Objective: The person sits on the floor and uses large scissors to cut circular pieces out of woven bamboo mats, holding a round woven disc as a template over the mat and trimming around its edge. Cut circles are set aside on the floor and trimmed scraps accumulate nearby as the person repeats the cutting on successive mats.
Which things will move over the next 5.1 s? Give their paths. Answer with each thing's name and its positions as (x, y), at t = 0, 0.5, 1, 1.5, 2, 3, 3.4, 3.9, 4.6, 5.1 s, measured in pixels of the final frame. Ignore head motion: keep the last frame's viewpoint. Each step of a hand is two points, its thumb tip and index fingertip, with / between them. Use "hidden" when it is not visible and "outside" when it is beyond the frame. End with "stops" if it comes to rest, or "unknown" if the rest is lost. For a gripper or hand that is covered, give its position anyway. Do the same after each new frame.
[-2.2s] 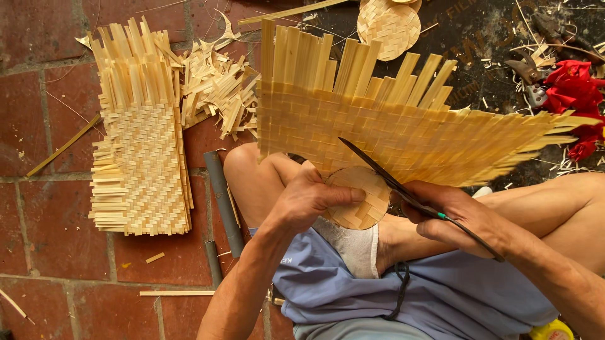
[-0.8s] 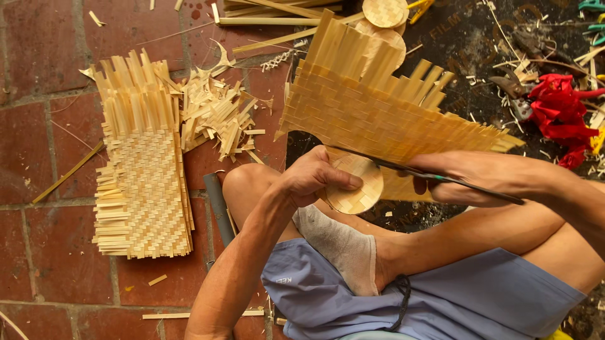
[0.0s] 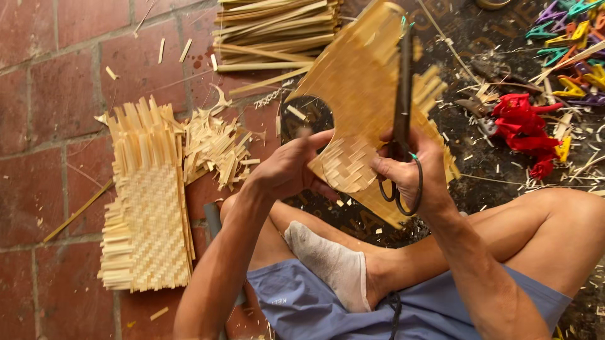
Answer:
large black scissors: (402, 137) (443, 148) (405, 221) (424, 181) (433, 187) (478, 205) (486, 212) (479, 220) (481, 236) (476, 238)
woven bamboo mat with cut-outs: (378, 90) (455, 82) (463, 83) (516, 112) (535, 114) (601, 186) (585, 223) (518, 209) (515, 207) (523, 203)
round woven template disc: (350, 164) (366, 138) (350, 129) (392, 144) (402, 147) (438, 170) (441, 186) (437, 201) (437, 225) (431, 233)
left hand: (311, 136)/(347, 137) (373, 141)/(375, 136) (361, 131)/(361, 123) (404, 146)/(407, 138) (412, 153)/(415, 142) (450, 180)/(457, 164) (451, 198)/(457, 188) (446, 212)/(452, 198) (439, 241)/(441, 229) (433, 249)/(442, 231)
right hand: (374, 160)/(384, 139) (385, 151)/(407, 143) (389, 239)/(384, 208) (405, 195)/(398, 185) (414, 205)/(407, 190) (459, 231)/(451, 212) (472, 240)/(467, 218) (470, 250)/(465, 227) (477, 264)/(467, 226) (480, 265)/(479, 223)

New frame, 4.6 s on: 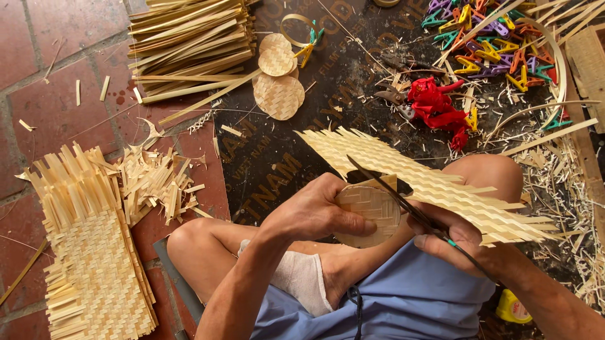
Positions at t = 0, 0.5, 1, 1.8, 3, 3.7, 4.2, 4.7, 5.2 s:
large black scissors: (416, 213) (411, 217) (396, 213) (380, 221) (374, 203) (359, 198) (399, 196) (465, 236) (584, 264)
woven bamboo mat with cut-outs: (425, 184) (431, 178) (429, 167) (416, 169) (414, 157) (400, 176) (389, 161) (411, 156) (450, 107)
round woven template disc: (367, 215) (361, 224) (339, 227) (328, 237) (317, 240) (317, 234) (350, 219) (415, 275) (549, 250)
woven bamboo circle: hidden hidden hidden hidden hidden (311, 233) (292, 188) (269, 84) (269, 84)
left hand: (369, 230)/(372, 218) (363, 239)/(372, 219) (339, 243)/(354, 217) (327, 243)/(332, 222) (319, 251)/(316, 239) (310, 211)/(324, 217) (288, 165)/(292, 176) (325, 164)/(332, 162) (373, 148)/(376, 159)
right hand: (417, 241)/(404, 207) (419, 241)/(410, 203) (399, 236)/(378, 201) (390, 236)/(368, 195) (405, 222)/(370, 182) (342, 227)/(340, 194) (370, 221)/(373, 192) (436, 260)/(435, 228) (567, 249)/(570, 223)

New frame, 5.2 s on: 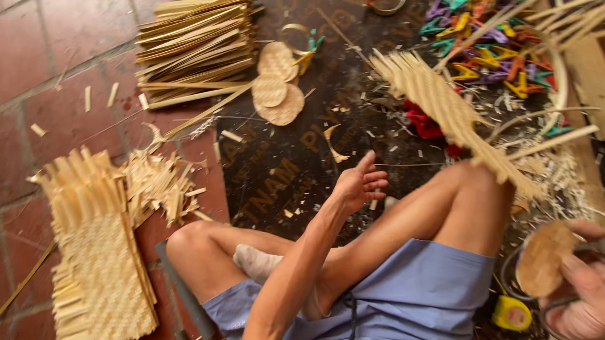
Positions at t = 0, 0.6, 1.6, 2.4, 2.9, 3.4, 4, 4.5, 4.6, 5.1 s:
large black scissors: (581, 274) (593, 290) (530, 122) (362, 178) (358, 185) (356, 186) (358, 184) (356, 190) (355, 191) (390, 246)
woven bamboo mat with cut-outs: (449, 113) (523, 79) (456, 147) (395, 201) (391, 206) (389, 202) (393, 203) (394, 207) (392, 204) (336, 118)
round woven template disc: (546, 259) (523, 281) (478, 155) (356, 207) (353, 210) (350, 209) (353, 208) (352, 212) (349, 212) (288, 172)
left hand: (372, 154)/(376, 164) (429, 81)/(425, 81) (399, 153)/(416, 159) (337, 211)/(353, 208) (328, 213)/(348, 214) (329, 215)/(347, 213) (332, 213)/(348, 213) (352, 207)/(357, 199) (353, 210)/(357, 201) (275, 171)/(284, 156)
right hand: (563, 258)/(568, 231) (546, 294)/(559, 278) (502, 159)/(506, 128) (364, 207)/(367, 179) (361, 213)/(362, 181) (360, 211)/(360, 179) (361, 211)/(361, 179) (361, 210)/(359, 181) (362, 209)/(358, 179) (372, 266)/(372, 232)

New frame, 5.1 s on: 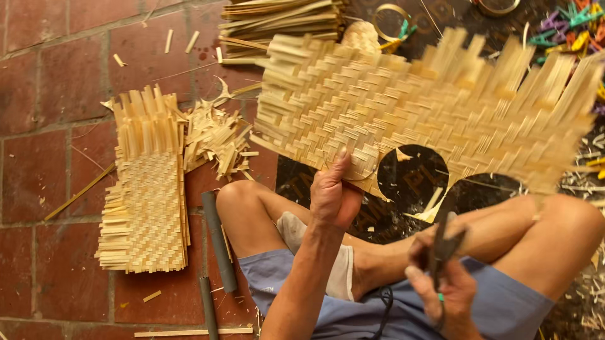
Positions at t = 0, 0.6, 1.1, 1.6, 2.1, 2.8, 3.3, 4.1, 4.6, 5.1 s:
large black scissors: (440, 257) (406, 231) (407, 232) (400, 235) (398, 243) (393, 245) (399, 250) (404, 243) (394, 247) (396, 254)
woven bamboo mat with cut-outs: (421, 113) (403, 141) (412, 147) (400, 154) (382, 164) (374, 172) (376, 170) (362, 158) (351, 166) (366, 171)
round woven template disc: (352, 156) (366, 191) (370, 195) (362, 199) (357, 209) (351, 218) (352, 223) (346, 225) (344, 233) (344, 238)
left hand: (340, 152)/(351, 139) (360, 192)/(364, 176) (360, 193)/(363, 177) (354, 201)/(360, 191) (354, 207)/(360, 196) (348, 216)/(354, 205) (347, 221)/(353, 206) (340, 224)/(347, 208) (339, 233)/(345, 218) (339, 237)/(346, 226)
right hand: (413, 271)/(423, 237) (375, 246)/(380, 222) (383, 250)/(380, 231) (380, 257)/(381, 236) (383, 270)/(383, 243) (397, 282)/(375, 253) (398, 291)/(382, 259) (415, 279)/(398, 256) (397, 291)/(382, 264) (402, 299)/(386, 262)

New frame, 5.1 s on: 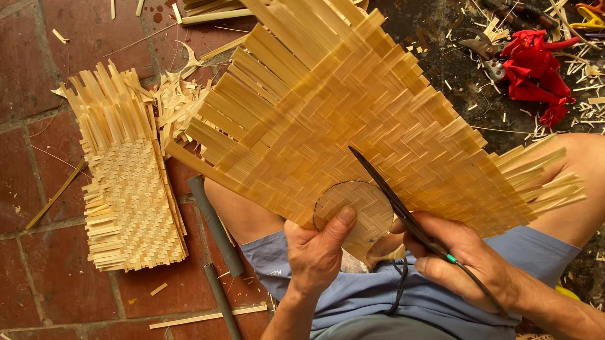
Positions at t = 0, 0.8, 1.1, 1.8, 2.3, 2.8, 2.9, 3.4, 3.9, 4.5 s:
large black scissors: (408, 219) (426, 206) (427, 195) (434, 179) (434, 176) (431, 170) (433, 170) (442, 174) (473, 131) (510, 141)
woven bamboo mat with cut-outs: (369, 132) (377, 104) (383, 90) (413, 77) (440, 83) (459, 89) (464, 81) (476, 86) (416, 77) (416, 77)
round woven template disc: (353, 212) (356, 206) (354, 197) (360, 184) (365, 189) (368, 186) (375, 188) (373, 186) (400, 187) (422, 155)
rounded woven piece with pointed corners: hidden hidden hidden hidden hidden hidden hidden (359, 187) (390, 185) (419, 146)
left hand: (347, 212)/(352, 198) (352, 206)/(359, 179) (353, 195)/(363, 171) (355, 180)/(368, 157) (362, 184)/(379, 164) (370, 186)/(390, 169) (377, 185)/(389, 176) (374, 185)/(383, 180) (404, 186)/(412, 180) (398, 187)/(406, 150)
right hand: (419, 265)/(398, 228) (444, 253)/(415, 218) (446, 237)/(421, 200) (461, 220)/(432, 184) (460, 214)/(433, 172) (462, 214)/(443, 187) (460, 211)/(443, 186) (457, 200)/(444, 186) (455, 182)/(439, 145) (449, 167)/(466, 136)

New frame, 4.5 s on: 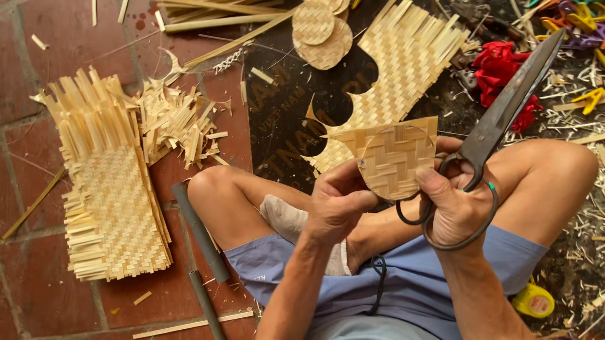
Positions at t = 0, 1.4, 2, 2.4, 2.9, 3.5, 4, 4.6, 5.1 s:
large black scissors: (477, 149) (435, 163) (425, 174) (421, 169) (402, 152) (379, 191) (385, 192) (387, 197) (390, 199)
round woven template disc: (397, 162) (376, 177) (354, 182) (354, 184) (345, 179) (326, 169) (332, 179) (341, 186) (342, 194)
rounded woven piece with pointed corners: (394, 153) (374, 170) (356, 177) (351, 179) (340, 172) (317, 162) (328, 172) (336, 178) (337, 186)
left hand: (374, 193)/(383, 157) (362, 209)/(369, 183) (348, 185)/(358, 177) (348, 190)/(353, 179) (333, 182)/(353, 172) (321, 168)/(325, 153) (331, 181)/(339, 171) (342, 190)/(351, 178) (345, 195)/(353, 186)
right hand: (422, 173)/(439, 143) (397, 188)/(410, 161) (390, 205)/(399, 164) (376, 199)/(390, 165) (371, 184)/(378, 155) (362, 211)/(363, 175) (377, 225)/(367, 195) (375, 229)/(369, 192) (386, 234)/(374, 204)

